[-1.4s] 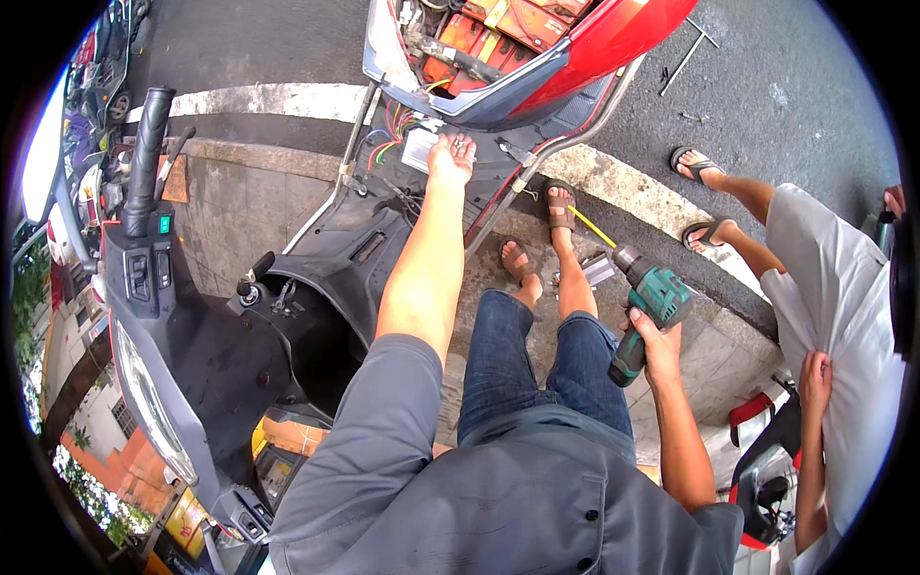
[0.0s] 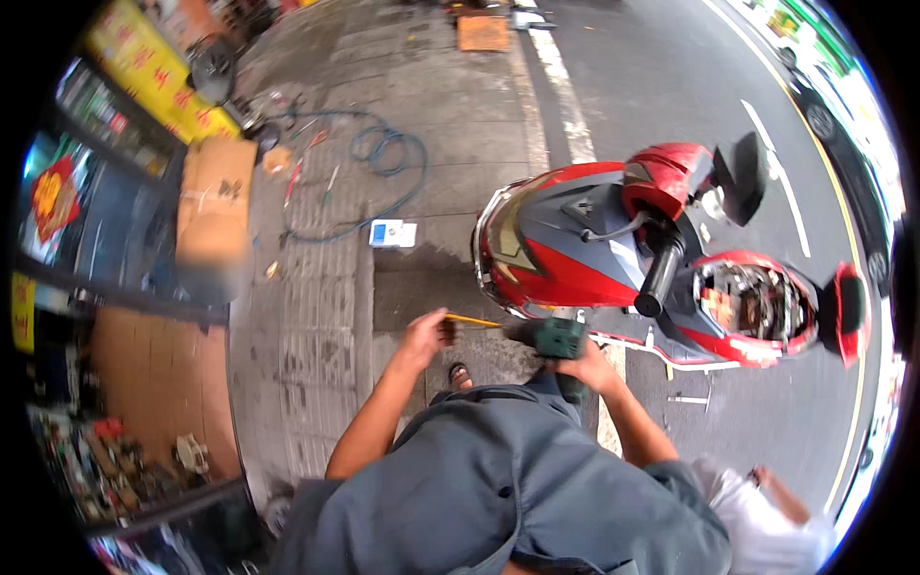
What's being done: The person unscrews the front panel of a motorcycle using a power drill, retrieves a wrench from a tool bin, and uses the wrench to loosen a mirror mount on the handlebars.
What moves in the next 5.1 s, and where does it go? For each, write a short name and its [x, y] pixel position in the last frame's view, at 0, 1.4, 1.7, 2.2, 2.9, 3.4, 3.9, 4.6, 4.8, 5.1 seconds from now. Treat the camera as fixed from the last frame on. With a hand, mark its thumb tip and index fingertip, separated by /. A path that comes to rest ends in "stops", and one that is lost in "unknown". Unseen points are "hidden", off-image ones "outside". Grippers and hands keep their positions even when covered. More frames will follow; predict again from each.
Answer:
green cordless power drill with yellow bit: [553, 338] [533, 150] [504, 155] [502, 160] [516, 123] [514, 169] [550, 180] [581, 184] [579, 179] [581, 174]
left hand: [442, 312]/[451, 318] [538, 122]/[534, 131] [621, 135]/[618, 142] [706, 192]/[723, 199] [703, 216]/[706, 223] [690, 161]/[690, 154] [703, 164]/[701, 156] stops
right hand: [554, 365]/[551, 340] [514, 141]/[532, 151] [492, 136]/[504, 154] [499, 143]/[504, 161] [522, 105]/[523, 128] [514, 146]/[523, 170] [550, 158]/[546, 177] [580, 162]/[574, 189] [580, 159]/[572, 182] [582, 155]/[576, 179]

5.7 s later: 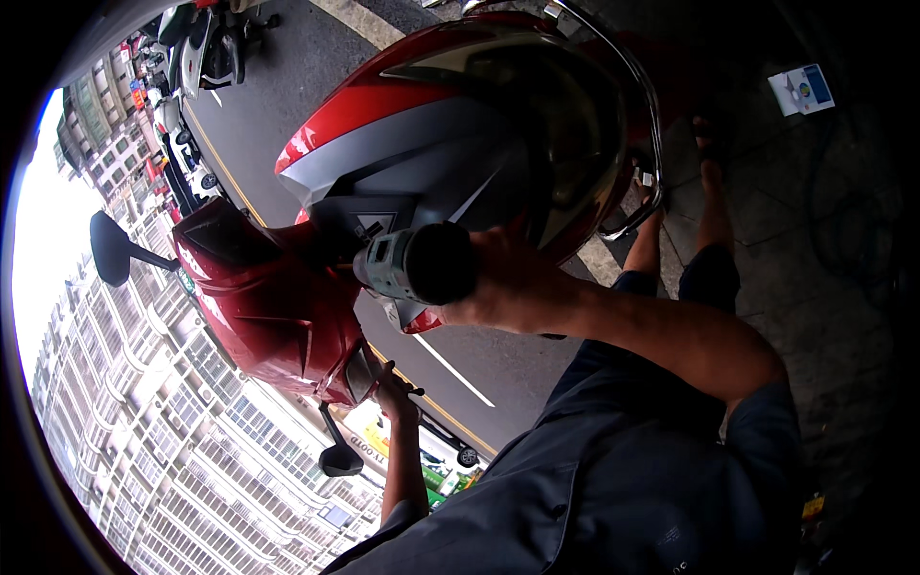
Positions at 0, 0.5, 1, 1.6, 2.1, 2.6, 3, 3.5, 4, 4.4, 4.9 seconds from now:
green cordless power drill with yellow bit: [417, 264] [429, 264] [463, 243] [471, 225] [472, 211] [479, 207] [465, 219] [464, 195] [480, 195] [451, 253] [437, 254]
left hand: [387, 365]/[394, 373] [394, 365]/[393, 366] [431, 296]/[423, 275] [435, 225]/[438, 224] [442, 224]/[419, 239] [419, 235]/[391, 251] [406, 234]/[374, 247] [397, 224]/[362, 245] [432, 214]/[410, 218] [407, 259]/[410, 247] [375, 282]/[375, 268]
right hand: [440, 308]/[440, 277] [450, 312]/[451, 287] [462, 280]/[470, 274] [473, 254]/[482, 242] [480, 241]/[494, 240] [483, 227]/[500, 229] [465, 236]/[485, 232] [468, 212]/[488, 210] [473, 226]/[492, 205] [453, 295]/[459, 279] [444, 305]/[445, 284]

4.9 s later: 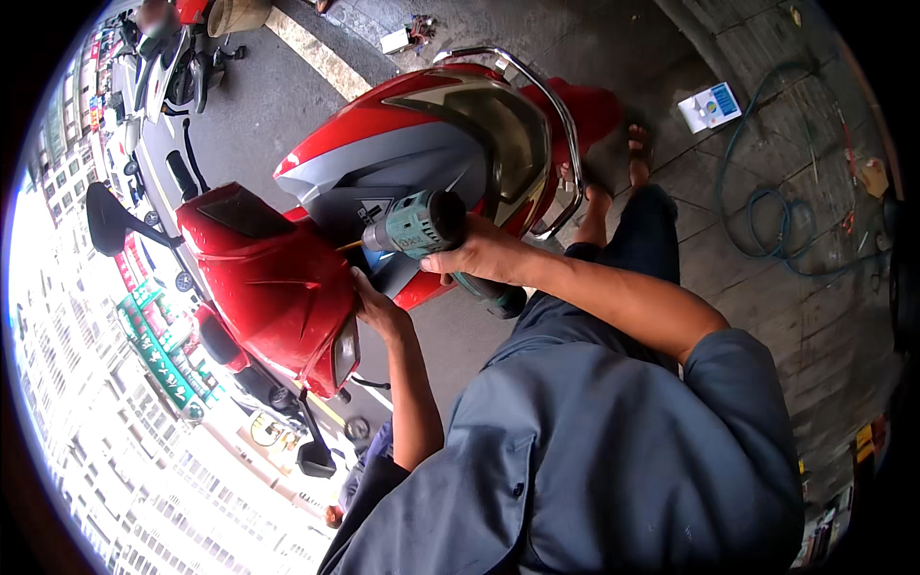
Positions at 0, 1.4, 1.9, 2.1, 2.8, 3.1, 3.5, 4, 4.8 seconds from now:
green cordless power drill with yellow bit: [423, 229] [634, 142] [730, 11] outside outside outside outside [377, 18] [406, 166]
left hand: [357, 271]/[354, 264] [441, 183]/[441, 165] [439, 89]/[443, 78] [411, 84]/[417, 73] [391, 111]/[395, 110] [412, 136]/[415, 132] [420, 183]/[424, 180] [376, 61]/[386, 44] [445, 192]/[459, 198]
right hand: [430, 264]/[426, 255] [691, 168]/[650, 147] [755, 29]/[730, 12] outside outside outside outside [363, 18]/[375, 19] outside

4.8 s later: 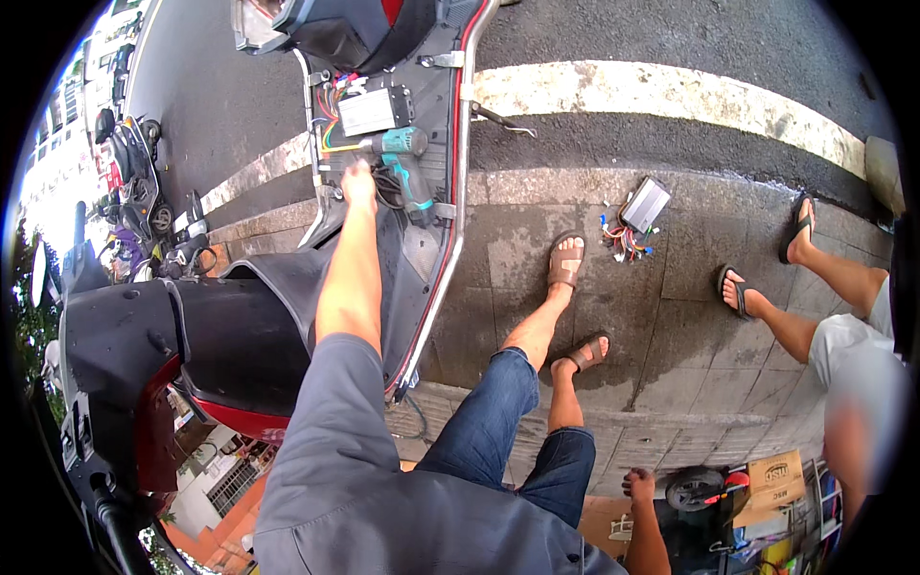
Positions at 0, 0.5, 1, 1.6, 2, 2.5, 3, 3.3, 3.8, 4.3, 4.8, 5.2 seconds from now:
black-handled scissors: [385, 188] [372, 191] [323, 247] [545, 566] outside hidden hidden hidden hidden hidden hidden [341, 102]
left hand: [368, 162]/[362, 168] [388, 181]/[374, 190] [344, 191]/[334, 201] [574, 518]/[590, 485] outside unknown
right hand: [631, 470]/[631, 466] [625, 471]/[624, 464] [647, 449]/[647, 437] [680, 520]/[681, 488] outside unknown

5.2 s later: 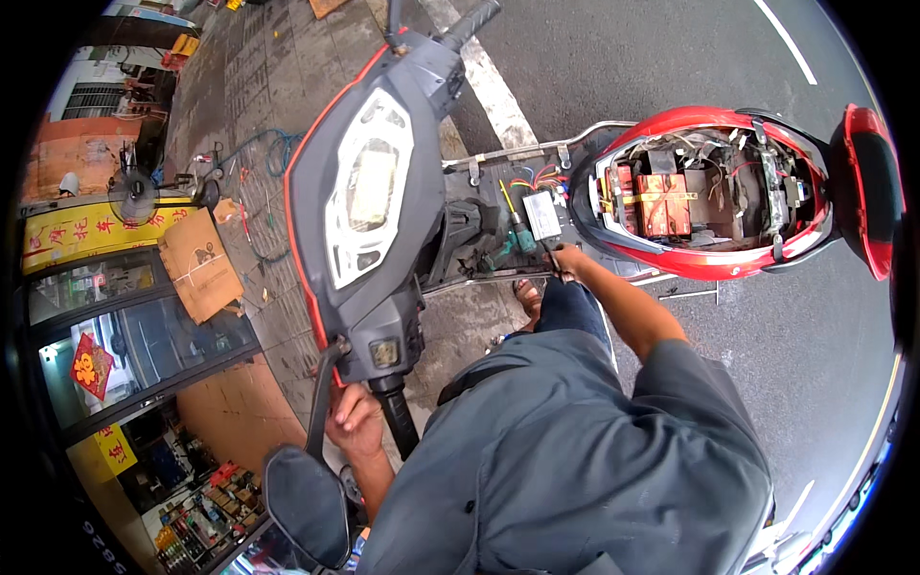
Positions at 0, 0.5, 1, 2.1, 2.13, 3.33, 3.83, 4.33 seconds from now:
black-handled scissors: [555, 260] [557, 208] [539, 213] hidden hidden hidden hidden hidden
left hand: [315, 392]/[324, 371] [310, 405]/[318, 382] [367, 474]/[364, 453] [626, 495]/[623, 486] [629, 494]/[626, 484] [649, 509]/[648, 503] [663, 513]/[661, 509] [641, 505]/[641, 498]
right hand: [542, 257]/[548, 258] [556, 234]/[562, 224] [545, 234]/[545, 231] [310, 140]/[298, 113] [319, 142]/[309, 116] [647, 302]/[650, 299] [547, 431]/[546, 424] [510, 440]/[508, 440]

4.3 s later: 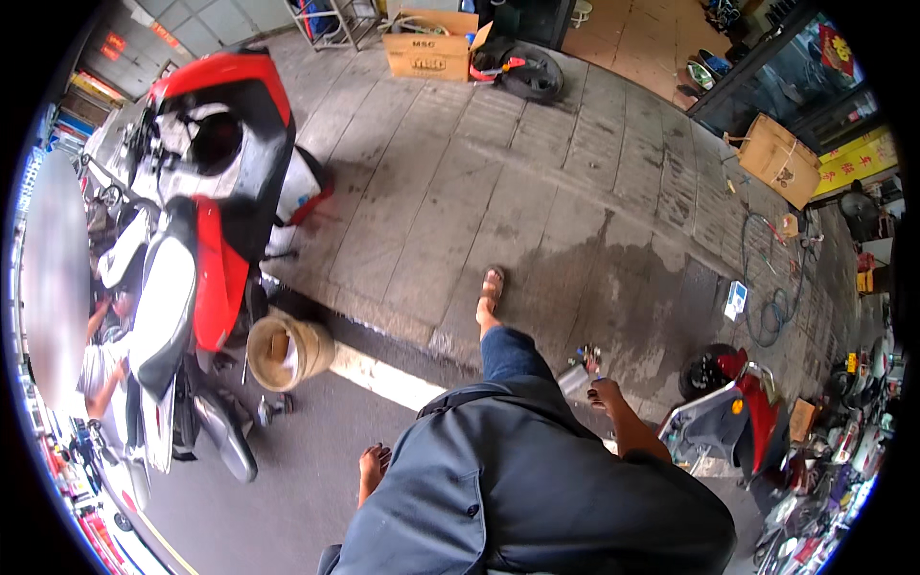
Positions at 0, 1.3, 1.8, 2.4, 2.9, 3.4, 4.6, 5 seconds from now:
left hand: [374, 444]/[380, 443] [529, 23]/[533, 25] [544, 30]/[543, 32] outside/[608, 1] [608, 6]/[608, 7] [683, 3]/[682, 5] [794, 99]/[798, 102] [793, 102]/[798, 105]
right hand: [592, 385]/[598, 387] [634, 159]/[629, 166] [708, 86]/[705, 91] [687, 81]/[684, 83] [699, 63]/[696, 66] [697, 74]/[695, 75] [714, 41]/[710, 43] [707, 33]/[704, 33]

